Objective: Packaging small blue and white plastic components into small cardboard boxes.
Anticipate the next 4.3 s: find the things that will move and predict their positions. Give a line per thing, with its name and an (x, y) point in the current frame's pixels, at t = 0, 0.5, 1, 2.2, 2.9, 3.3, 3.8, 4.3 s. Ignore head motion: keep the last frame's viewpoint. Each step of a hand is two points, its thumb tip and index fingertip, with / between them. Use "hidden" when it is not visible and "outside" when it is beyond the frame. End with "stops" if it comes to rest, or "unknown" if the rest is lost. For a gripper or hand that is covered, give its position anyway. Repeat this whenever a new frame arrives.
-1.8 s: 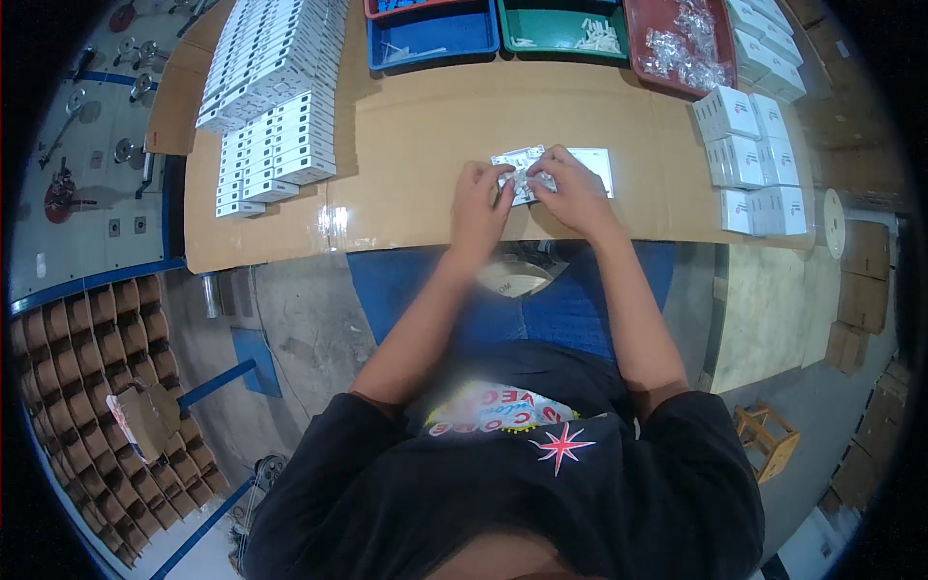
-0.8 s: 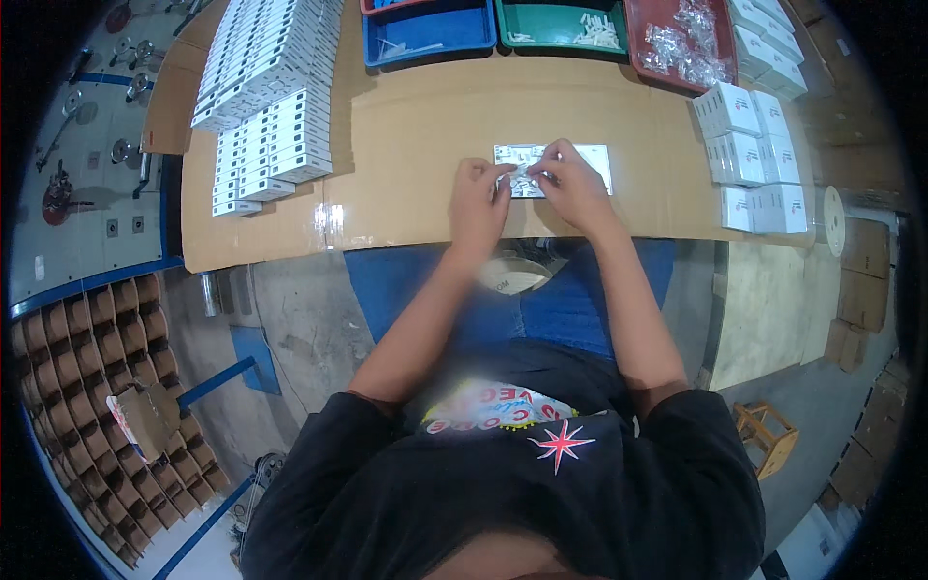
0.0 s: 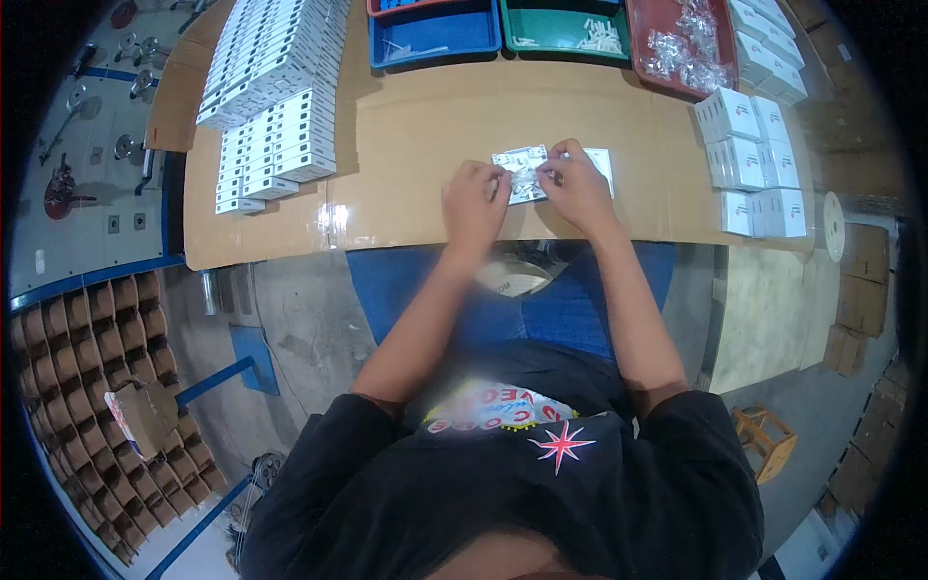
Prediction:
small blue plastic component: hidden hidden hidden hidden (537, 100) (528, 145) (507, 158) (505, 160)
left hand: (510, 181)/(500, 175) (502, 181)/(498, 170) (489, 171)/(483, 161) (499, 179)/(495, 168) (497, 173)/(492, 164) (521, 201)/(486, 152) (521, 208)/(492, 154) (521, 208)/(494, 155)
right hand: (543, 178)/(544, 173) (546, 179)/(545, 172) (536, 105)/(532, 98) outside (532, 112)/(534, 88) (528, 158)/(531, 135) (513, 168)/(510, 147) (509, 171)/(507, 152)

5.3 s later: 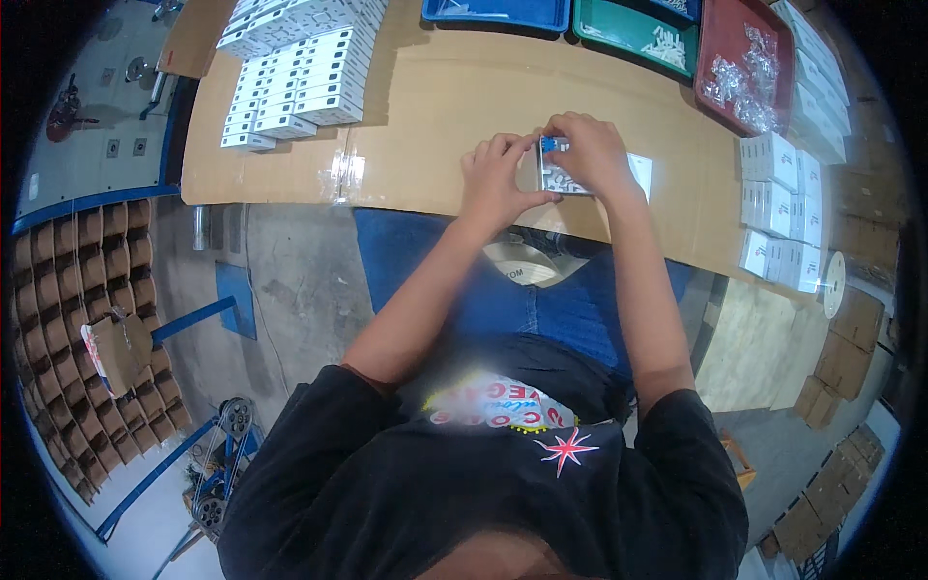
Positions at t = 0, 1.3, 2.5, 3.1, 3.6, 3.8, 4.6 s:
white square plastic box base: (561, 168) (564, 161) (557, 156) (557, 162) (556, 168) (556, 170) (528, 176)
white square lid with logo: (638, 175) (621, 176) (644, 158) (619, 163) (621, 162) (619, 150) (553, 173)
left hand: (553, 199)/(538, 137) (547, 192)/(531, 138) (553, 186)/(525, 129) (508, 131)/(562, 135) (526, 137)/(562, 133) (523, 137)/(559, 134) (517, 137)/(565, 149)
right hand: (553, 155)/(550, 137) (634, 179)/(655, 183) (652, 156)/(630, 133) (625, 150)/(621, 124) (599, 188)/(626, 117) (584, 191)/(629, 120) (549, 208)/(561, 145)

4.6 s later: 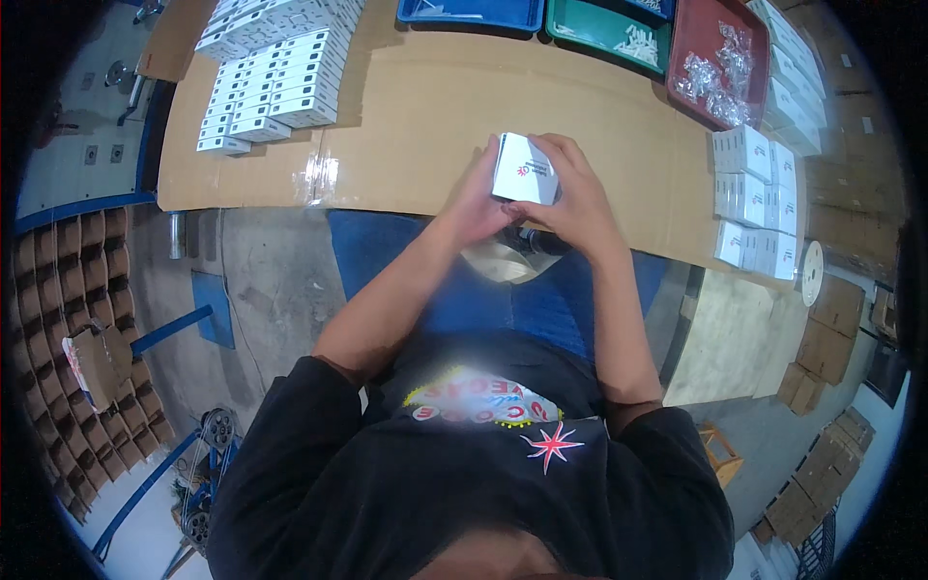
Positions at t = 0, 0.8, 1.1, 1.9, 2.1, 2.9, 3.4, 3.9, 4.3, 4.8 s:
white square plastic box base: (502, 174) (500, 174) (500, 175) (499, 173) (499, 174) (504, 177) (524, 166) (535, 167) (535, 167) (544, 168)
white square lid with logo: (526, 170) (526, 169) (526, 169) (525, 167) (525, 168) (523, 169) (527, 165) (538, 175) (536, 175) (544, 181)
left hand: (491, 136)/(538, 146) (490, 135)/(538, 148) (492, 135)/(536, 147) (490, 134)/(536, 145) (492, 137)/(536, 147) (496, 137)/(534, 151) (520, 156)/(529, 142) (527, 160)/(533, 151) (517, 158)/(531, 155) (530, 164)/(542, 160)
right hand: (523, 205)/(535, 142) (520, 205)/(532, 141) (520, 205)/(532, 142) (522, 203)/(533, 142) (522, 203)/(533, 142) (520, 206)/(532, 144) (532, 173)/(552, 133) (560, 154)/(559, 147) (559, 156)/(560, 147) (581, 155)/(550, 162)

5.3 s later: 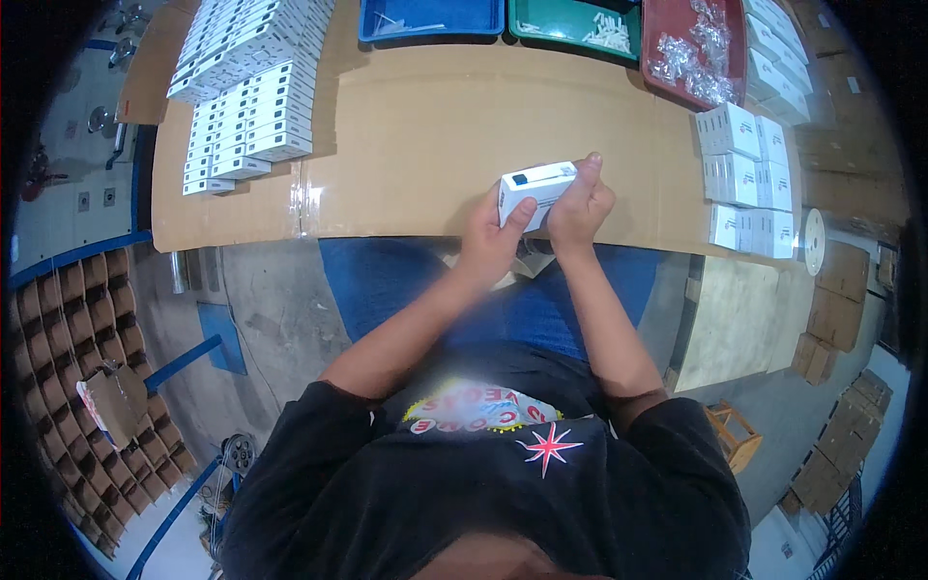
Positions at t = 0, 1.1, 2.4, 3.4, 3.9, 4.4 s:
white square plastic box base: (536, 187) (539, 194) (541, 193) (515, 95) (306, 54) (238, 69)
left hand: (532, 201)/(535, 179) (534, 210)/(539, 186) (542, 211)/(544, 182) (510, 214)/(521, 229) (543, 259)/(533, 272) (554, 245)/(548, 262)
right hand: (592, 158)/(554, 182) (588, 164)/(563, 181) (584, 143)/(562, 177) (523, 110)/(520, 104) (320, 63)/(339, 46) (251, 76)/(262, 57)

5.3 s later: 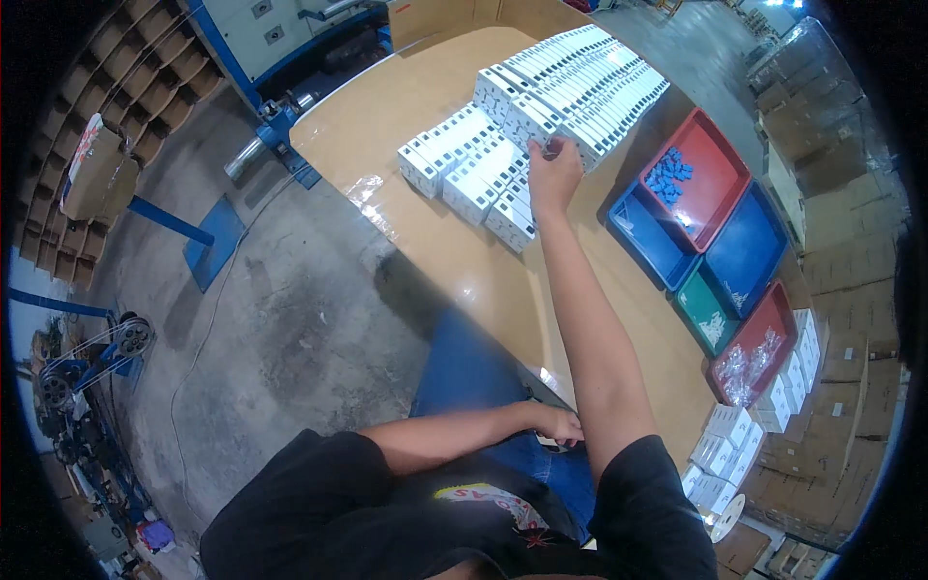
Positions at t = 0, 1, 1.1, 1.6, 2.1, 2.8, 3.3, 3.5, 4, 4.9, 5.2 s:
white square plastic box base: hidden hidden hidden hidden hidden hidden (668, 403) (633, 384) (597, 375) (600, 384) (590, 397)
white square lid with logo: (691, 481) (691, 481) (691, 481) (694, 475) (696, 473) (699, 475) (683, 408) (649, 389) (613, 378) (614, 386) (604, 398)
left hand: (583, 440)/(570, 444) (558, 446)/(551, 448) (551, 442)/(546, 444) (542, 434)/(533, 433) (541, 436)/(530, 433) (551, 438)/(540, 437) (636, 396)/(638, 383) (631, 371)/(633, 353) (607, 357)/(618, 357) (608, 362)/(615, 371) (604, 367)/(612, 378)
right hand: (533, 143)/(551, 143) (655, 386)/(655, 385) (659, 405)/(660, 405) (690, 464)/(700, 465) (695, 459)/(708, 459) (694, 463)/(708, 461) (657, 429)/(678, 422) (631, 416)/(651, 404) (585, 398)/(619, 379) (585, 403)/(605, 389) (585, 408)/(599, 397)

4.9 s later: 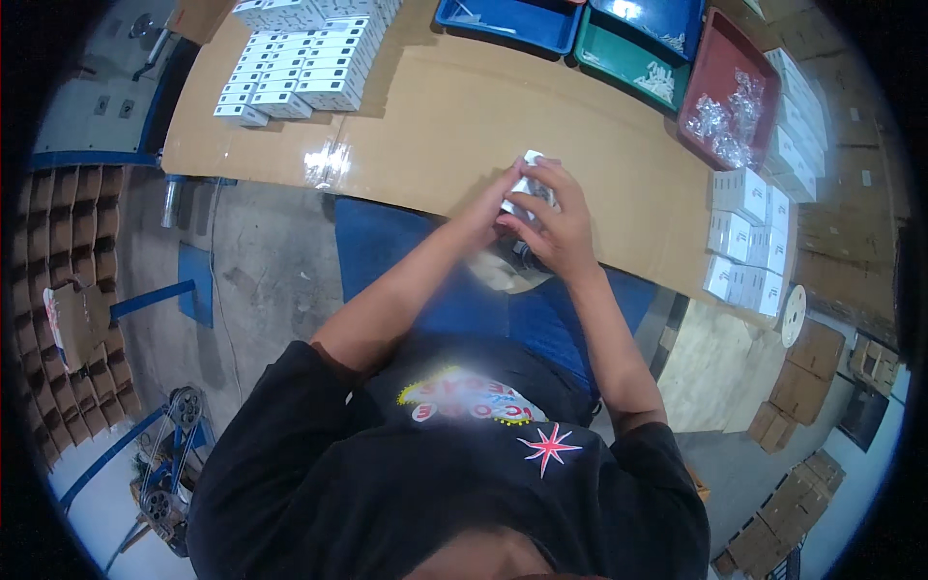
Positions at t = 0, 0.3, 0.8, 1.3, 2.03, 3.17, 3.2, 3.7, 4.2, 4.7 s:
white square plastic box base: (519, 191) (514, 211) (514, 227) (516, 234) (522, 185) (524, 188) (525, 188) (533, 177) stops
white square lid with logo: (532, 186) (527, 205) (522, 220) (525, 228) (599, 196) (589, 209) (589, 209) (589, 193) stops
left hand: (518, 162)/(543, 171) (517, 171)/(542, 180) (523, 187)/(547, 192) (533, 198)/(553, 201) (506, 152)/(537, 157) (515, 216)/(512, 146) (515, 217)/(514, 148) (531, 209)/(519, 141) (531, 206)/(513, 136) (528, 208)/(505, 134)
right hand: (505, 221)/(515, 192) (506, 225)/(514, 205) (505, 234)/(507, 216) (509, 238)/(515, 219) (574, 182)/(608, 182) (576, 229)/(606, 182) (576, 232)/(607, 184) (573, 218)/(591, 169) stops

